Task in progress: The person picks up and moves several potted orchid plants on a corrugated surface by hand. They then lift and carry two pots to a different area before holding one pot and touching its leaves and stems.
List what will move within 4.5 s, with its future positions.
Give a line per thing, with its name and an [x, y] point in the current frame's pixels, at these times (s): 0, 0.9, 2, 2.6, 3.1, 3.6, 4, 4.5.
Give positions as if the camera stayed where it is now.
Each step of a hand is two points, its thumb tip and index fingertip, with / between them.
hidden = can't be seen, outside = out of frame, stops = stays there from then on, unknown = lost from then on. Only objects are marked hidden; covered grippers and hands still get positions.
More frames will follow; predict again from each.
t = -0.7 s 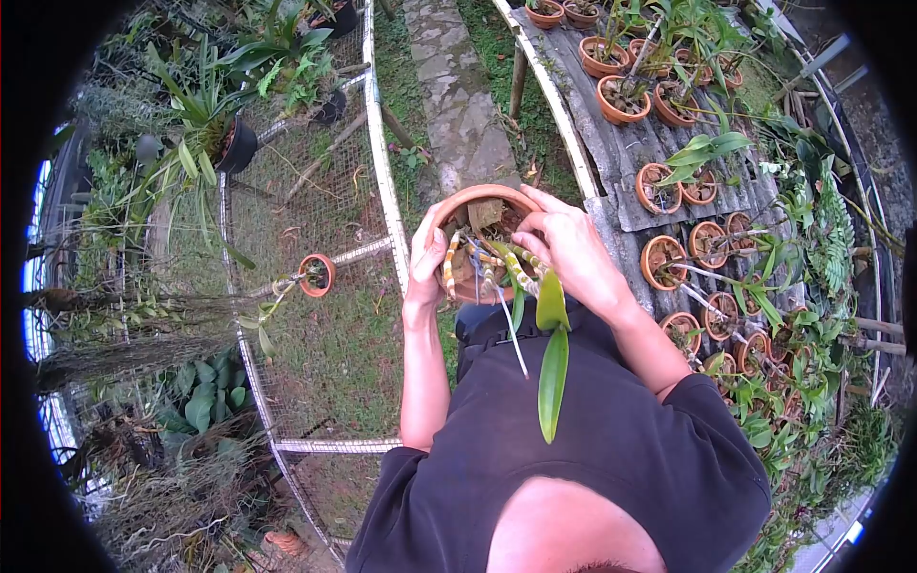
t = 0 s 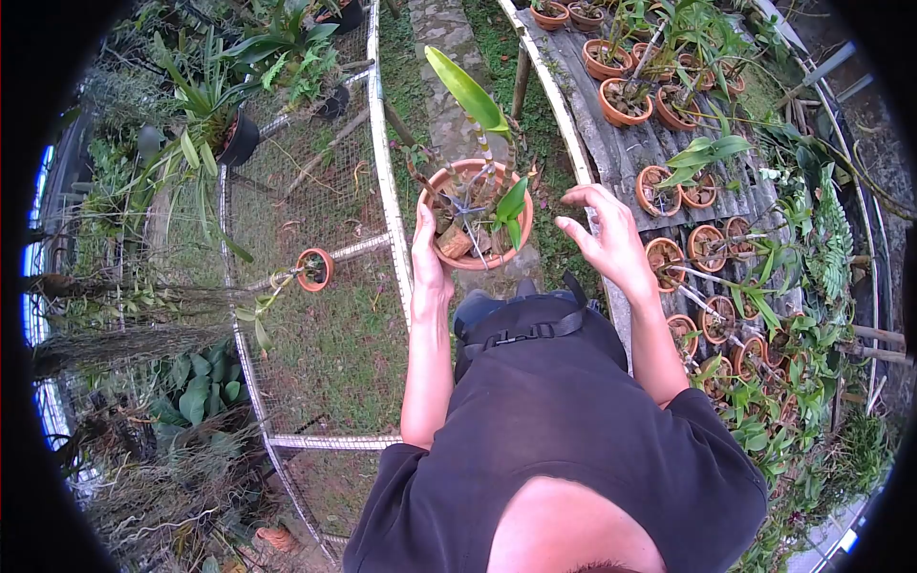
terracotta pot with orchid: [476, 213] [489, 215] [488, 209] stops
left hand: [421, 208]/[435, 190] [448, 220]/[454, 211] [451, 211]/[451, 208] [464, 206]/[459, 205] [461, 206]/[459, 206] unknown
right hand: [566, 219]/[573, 203] [530, 229]/[534, 200] [531, 231]/[529, 218] [531, 224]/[531, 223] [537, 221]/[530, 211] [535, 222]/[532, 217] [534, 226]/[534, 223] [534, 227]/[536, 226]

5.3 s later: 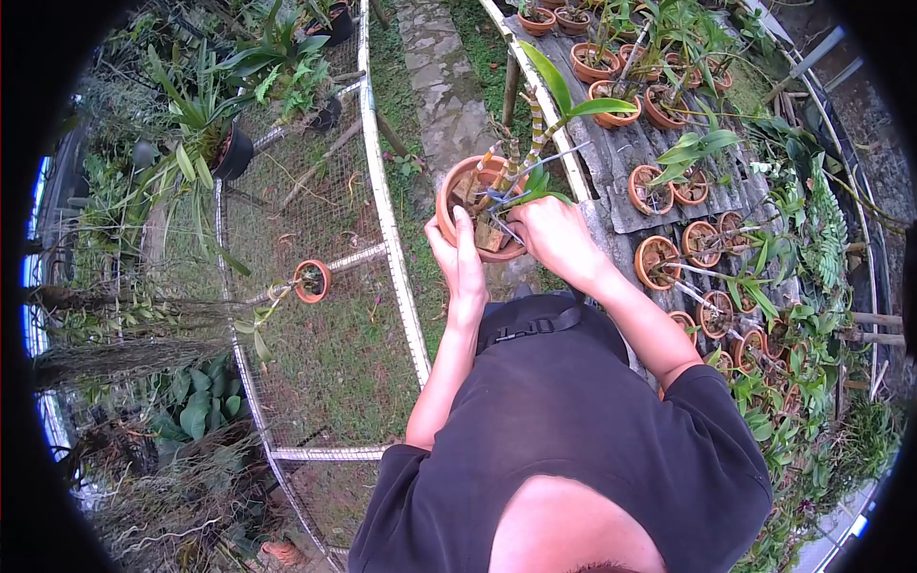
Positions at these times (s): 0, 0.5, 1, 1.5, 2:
left hand: [454, 210]/[453, 209] [440, 213]/[440, 206] [440, 212]/[441, 208] [442, 214]/[449, 210] [433, 219]/[438, 202]
right hand: [521, 227]/[523, 227] [520, 225]/[524, 221] [549, 217]/[555, 205] [528, 226]/[528, 217] [567, 198]/[568, 199]

